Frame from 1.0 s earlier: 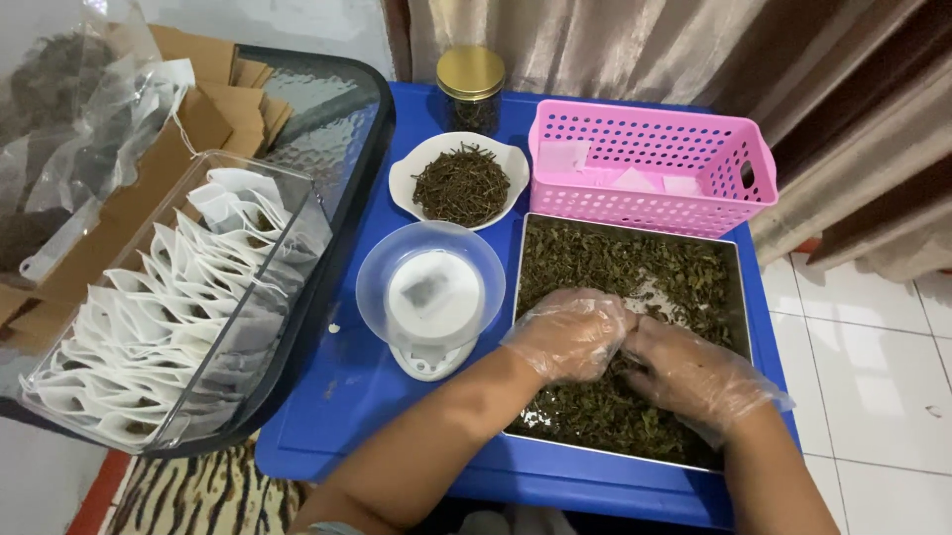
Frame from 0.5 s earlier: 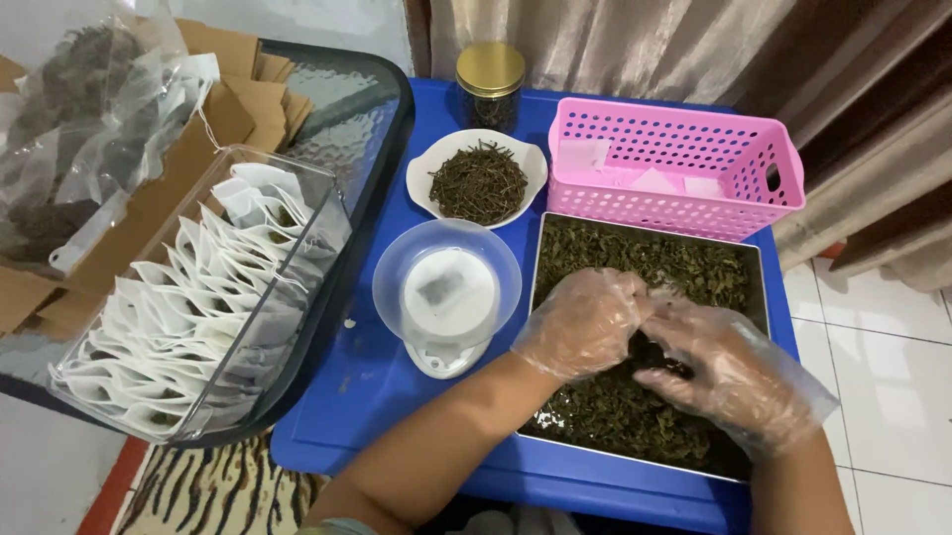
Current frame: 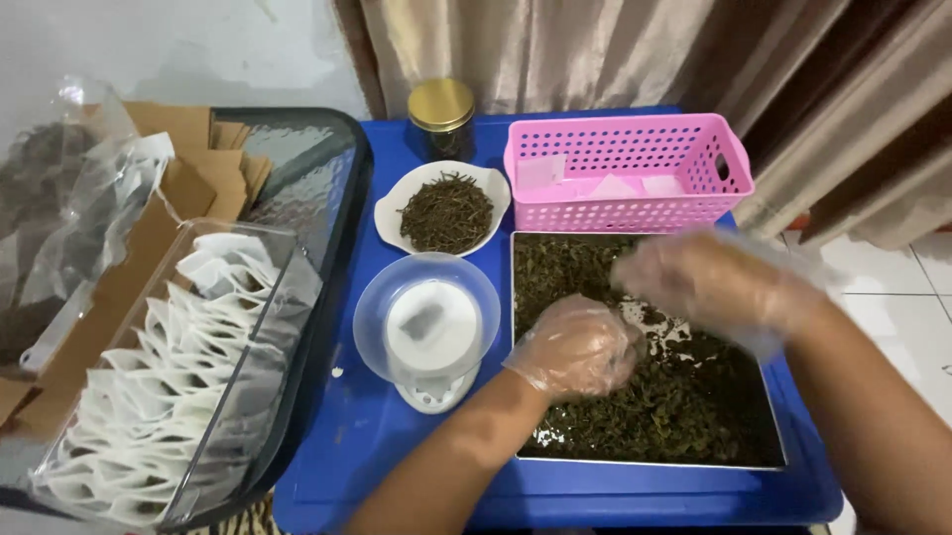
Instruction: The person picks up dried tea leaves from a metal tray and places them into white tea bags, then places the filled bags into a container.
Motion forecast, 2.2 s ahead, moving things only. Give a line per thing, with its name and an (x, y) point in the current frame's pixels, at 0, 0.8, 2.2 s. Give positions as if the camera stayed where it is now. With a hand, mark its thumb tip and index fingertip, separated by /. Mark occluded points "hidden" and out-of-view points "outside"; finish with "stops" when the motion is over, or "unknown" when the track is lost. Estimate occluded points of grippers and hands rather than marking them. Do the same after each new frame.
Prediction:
empty white tea bag: (540, 171) hidden (658, 247)
left hand: (626, 349)/(616, 350) (584, 319)/(583, 329) (642, 298)/(634, 278)
right hand: (629, 292)/(612, 287) (555, 182)/(554, 180) (660, 236)/(649, 208)

